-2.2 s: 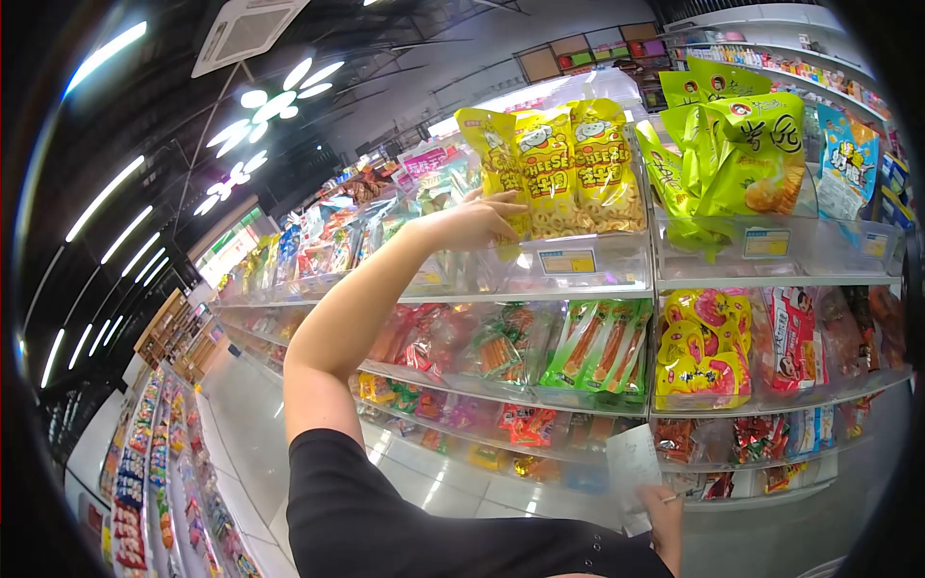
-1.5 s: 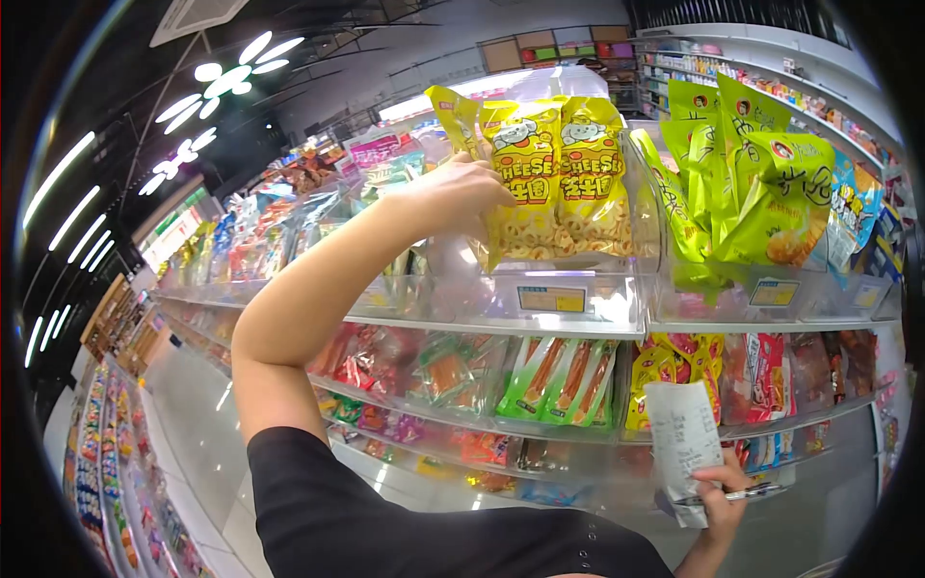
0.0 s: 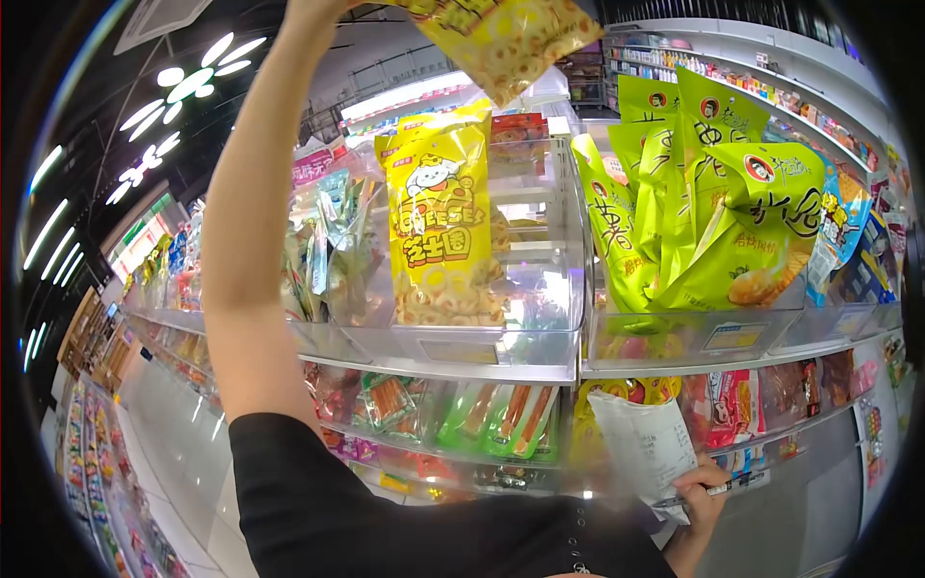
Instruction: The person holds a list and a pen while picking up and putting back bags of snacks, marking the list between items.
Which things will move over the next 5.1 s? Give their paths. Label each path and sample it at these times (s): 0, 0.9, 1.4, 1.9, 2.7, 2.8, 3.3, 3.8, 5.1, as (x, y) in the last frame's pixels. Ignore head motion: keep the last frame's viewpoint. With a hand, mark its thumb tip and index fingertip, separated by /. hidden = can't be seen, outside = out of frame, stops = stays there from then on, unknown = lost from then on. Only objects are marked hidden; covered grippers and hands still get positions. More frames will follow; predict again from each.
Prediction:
handwritten paper list: (646, 448) (623, 453) (625, 452) (444, 353) (412, 380) (416, 381) (415, 378) (420, 350) (475, 352)
black pen: (708, 491) (690, 492) (696, 497) (569, 298) (506, 315) (512, 311) (518, 306) (531, 308) (595, 305)
purple pouch: hidden hidden hidden (556, 484) (528, 449) (534, 452) (529, 446) (520, 451) (575, 441)
yellow cheese ring bag: (499, 32) (440, 235) (438, 241) (420, 232) (408, 319) (410, 320) (419, 319) (445, 276) (493, 286)
yellow cheese ring bag: (442, 228) hidden hidden hidden hidden hidden hidden (468, 188) (314, 159)
yellow cheese ring bag: hidden hidden hidden hidden (445, 199) (446, 199) (433, 197) (416, 170) (416, 170)
left hand: outside (415, 147)/(413, 152) (412, 145)/(412, 153) (392, 140)/(399, 153) (426, 151)/(427, 129) (432, 148)/(430, 120) (377, 99)/(398, 106) (384, 190)/(398, 174) (255, 102)/(263, 90)
right hand: (680, 490)/(675, 481) (663, 492)/(657, 484) (662, 486)/(667, 471) (484, 343)/(516, 243) (447, 362)/(439, 315) (451, 362)/(443, 314) (454, 361)/(451, 295) (463, 342)/(469, 289) (535, 329)/(556, 312)

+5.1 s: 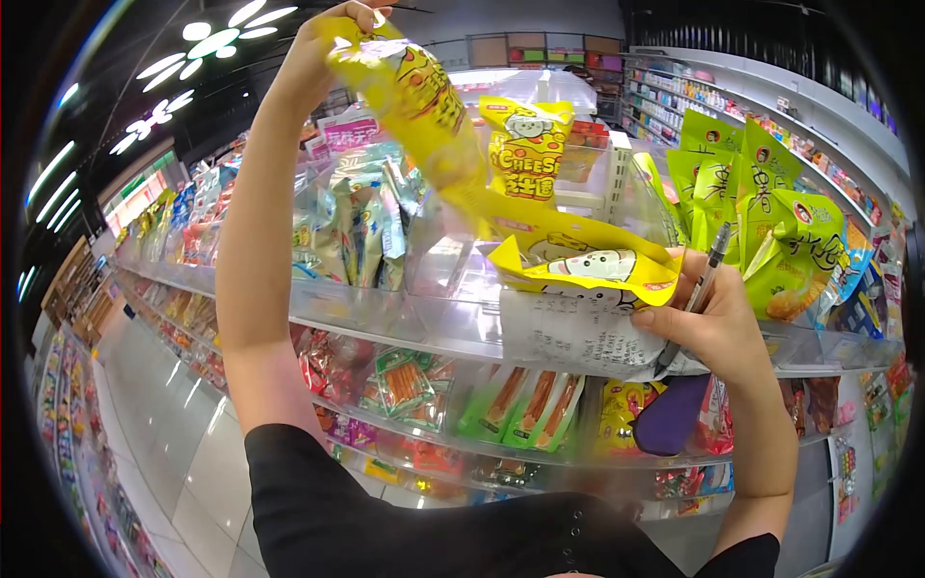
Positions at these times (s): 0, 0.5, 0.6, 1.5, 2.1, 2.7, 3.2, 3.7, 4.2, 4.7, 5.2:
handwritten paper list: (581, 332) (584, 338) (582, 338) (578, 328) (576, 323) (581, 327) (587, 323) (591, 306) (606, 292) (607, 287) (615, 297)
black pen: (695, 298) (695, 298) (695, 301) (703, 297) (701, 300) (711, 308) (715, 308) (714, 294) (703, 249) stops
purple pouch: (671, 415) (671, 425) (669, 427) (664, 430) (655, 435) (653, 434) (660, 431) (661, 424) (696, 400) stops
yellow cheese ring bag: (585, 275) (585, 279) (587, 280) (596, 265) (597, 254) (611, 257) (620, 253) (619, 225) (607, 190) (612, 180) (585, 192)
yellow cheese ring bag: (412, 116) (414, 158) (431, 161) (491, 158) (480, 144) (474, 147) (469, 150) (483, 150) (432, 109) (415, 104) (467, 175)
left hand: (369, 36)/(377, 27) (400, 86)/(403, 70) (410, 74)/(416, 69) (454, 80)/(463, 68) (413, 57)/(416, 22) (405, 60)/(409, 33) (397, 67)/(402, 51) (416, 61)/(421, 49) (366, 27)/(381, 12) (336, 19)/(347, 4) (427, 55)/(449, 47)
right hand: (643, 315)/(660, 302) (643, 318)/(665, 312) (643, 318)/(664, 315) (650, 310)/(666, 302) (656, 301)/(661, 284) (666, 307)/(678, 297) (670, 302)/(683, 294) (671, 289)/(688, 278) (663, 251)/(666, 223) (667, 239)/(661, 227) (669, 248)/(656, 222)

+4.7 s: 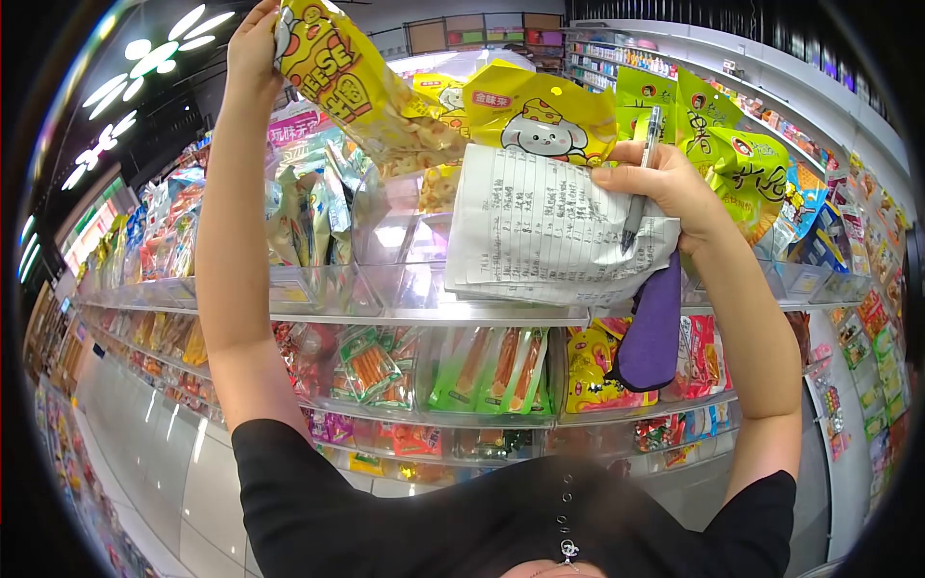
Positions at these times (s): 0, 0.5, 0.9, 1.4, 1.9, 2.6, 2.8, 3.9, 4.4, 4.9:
handwritten paper list: (549, 231) (559, 240) (621, 276) (571, 384) (528, 344) (525, 302) (526, 304) (504, 301) (547, 317) (618, 425)
black pen: (642, 181) (646, 184) (728, 208) (594, 274) (593, 255) (598, 214) (597, 214) (572, 211) (631, 244) (722, 361)
purple pouch: (652, 328) (653, 329) (684, 342) (663, 360) (637, 361) (634, 350) (631, 351) (616, 344) (640, 366) (669, 445)
yellow cheese ring bag: (541, 127) (515, 140) (505, 175) (505, 175) (505, 180) (515, 156) (518, 157) (516, 146) (536, 180) (536, 180)
yellow cheese ring bag: (351, 87) (404, 149) (429, 136) (438, 134) (410, 161) (424, 177) (428, 170) (441, 180) stops
yellow cheese ring bag: (438, 110) (438, 110) (438, 110) (438, 110) (438, 110) hidden hidden (464, 84) (377, 1) (511, 139)
left hand: (275, 14)/outside (361, 39)/(381, 29) (385, 38)/(400, 29) (408, 73)/(425, 68) (365, 63)/(393, 70) (460, 82)/(459, 76) (471, 80)/(461, 81) (457, 83)/(444, 80) outside outside
right hand: (602, 177)/(597, 169) (605, 185)/(591, 165) (684, 223)/(657, 187) (597, 339)/(575, 304) (564, 294)/(534, 224) (561, 239)/(557, 174) (558, 236)/(558, 174) (533, 244)/(514, 173) (592, 269)/(567, 192) (689, 394)/(673, 305)

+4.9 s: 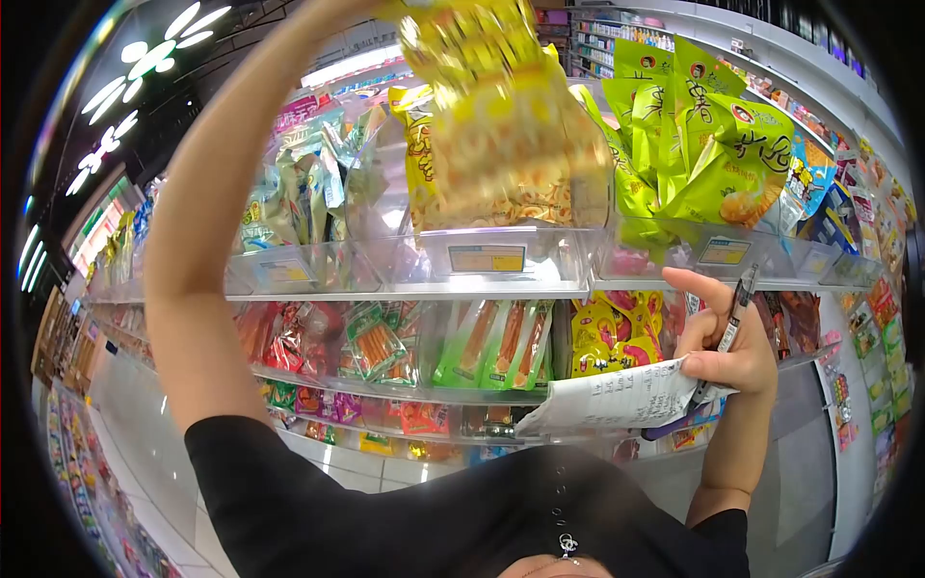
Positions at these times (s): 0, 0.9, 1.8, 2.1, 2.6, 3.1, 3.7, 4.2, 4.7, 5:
handwritten paper list: (614, 400) (658, 407) (720, 419) (796, 401) (802, 302) (767, 253) (766, 297) (783, 311) (777, 380) (775, 391)
black pen: (724, 335) (754, 377) (790, 417) (837, 395) (842, 259) (812, 207) (790, 225) (809, 256) (819, 348) (817, 362)
purple pouch: (668, 423) (708, 439) (803, 435) (824, 432) (844, 343) (810, 311) (813, 310) (819, 336) (811, 402) (808, 412)
yellow cheese ring bag: (499, 108) (471, 159) (590, 194) stops
green potato chip bag: (734, 163) (734, 163) (681, 151) (641, 139) (662, 146) (718, 148) (693, 180) (751, 183) (674, 161) (708, 178)
left hand: outside (515, 115)/(521, 90) (577, 106)/(574, 98) (579, 67)/(565, 63) (599, 125)/(583, 117) (650, 92)/(631, 88) (634, 65)/(615, 51) (654, 32)/(634, 10) (671, 111)/(669, 96) (718, 197)/(704, 117)
right hand: (689, 370)/(672, 275) (724, 394)/(718, 342) (772, 420)/(778, 377) (824, 399)/(826, 362) (828, 285)/(816, 211) (794, 225)/(774, 156) (784, 265)/(749, 191) (802, 287)/(781, 214) (803, 370)/(795, 311) (802, 381)/(796, 327)

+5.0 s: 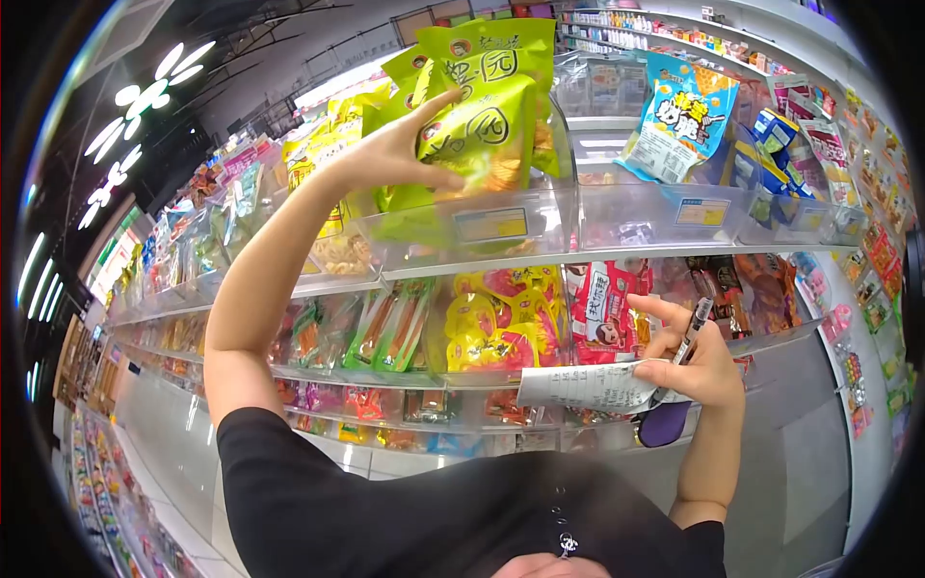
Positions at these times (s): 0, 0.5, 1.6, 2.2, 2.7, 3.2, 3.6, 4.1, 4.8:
handwritten paper list: (590, 386) (582, 382) hidden (484, 428) (436, 462) (444, 482) (435, 526) (393, 575) outside
black pen: (681, 351) (669, 347) hidden (553, 386) (477, 419) (481, 435) (426, 477) (382, 539) outside
purple pouch: (662, 423) (651, 414) hidden (549, 443) (491, 463) (497, 467) (456, 485) (407, 502) outside
green potato chip bag: hidden hidden hidden (275, 401) (300, 464) (339, 470) (378, 478) (349, 516) outside
green potato chip bag: (477, 152) (503, 156) (491, 166) (491, 166) (491, 166) hidden hidden hidden hidden
left hand: (453, 171)/(453, 94) (486, 178)/(454, 121) unknown

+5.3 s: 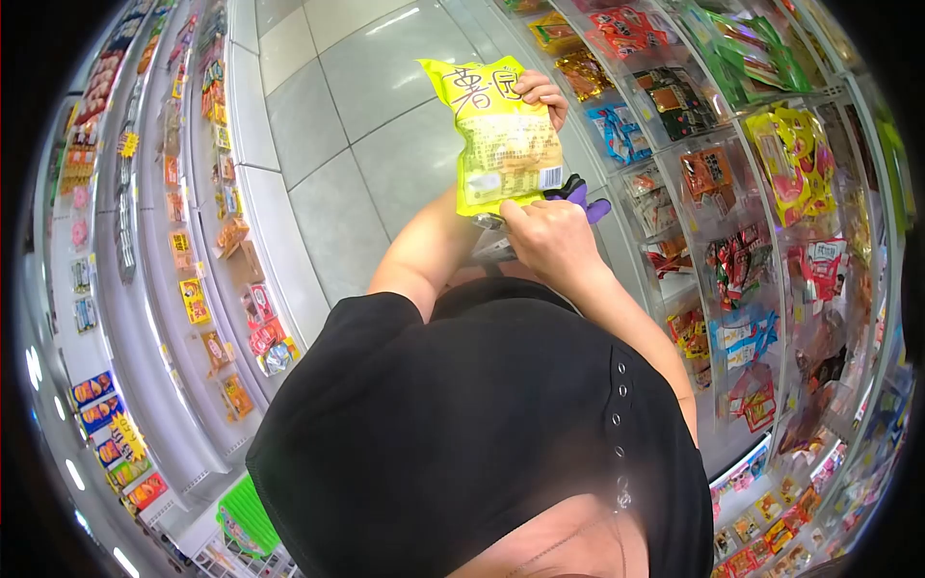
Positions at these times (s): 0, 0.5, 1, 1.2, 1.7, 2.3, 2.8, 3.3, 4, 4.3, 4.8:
handwritten paper list: (491, 247) (525, 290) (520, 303) (515, 304) (501, 298) (499, 303) (500, 307) (481, 320) (564, 309) (637, 336) (686, 244)
black pen: (490, 223) (525, 264) (517, 283) (509, 283) (500, 278) (498, 281) (500, 272) (481, 291) (627, 271) (684, 269) hidden
purple pouch: (581, 199) (613, 244) (608, 258) (602, 258) (587, 258) (585, 257) (588, 269) (571, 281) (601, 329) (612, 317) (630, 297)
green potato chip bag: (500, 137) (530, 169) (528, 182) (521, 183) (514, 185) (504, 191) (513, 194) (507, 213) (515, 208) (562, 229) (586, 205)
left hand: (514, 73)/(518, 84) (546, 102)/(549, 114) (553, 114)/(559, 126) (549, 114)/(553, 127) (537, 122)/(547, 127) (523, 129)/(534, 135) (513, 140)/(552, 146) (478, 158)/(503, 165) (469, 156)/(502, 151) (531, 163)/(558, 165) (557, 161)/(601, 174)
right hand: (517, 225)/(524, 226) (549, 266)/(557, 266) (541, 280)/(550, 286) (536, 279)/(544, 285) (522, 283)/(531, 279) (524, 284)/(532, 283) (526, 285)/(529, 279) (507, 298)/(509, 294) (601, 281)/(605, 273) (670, 289)/(654, 245) (697, 209)/(679, 195)

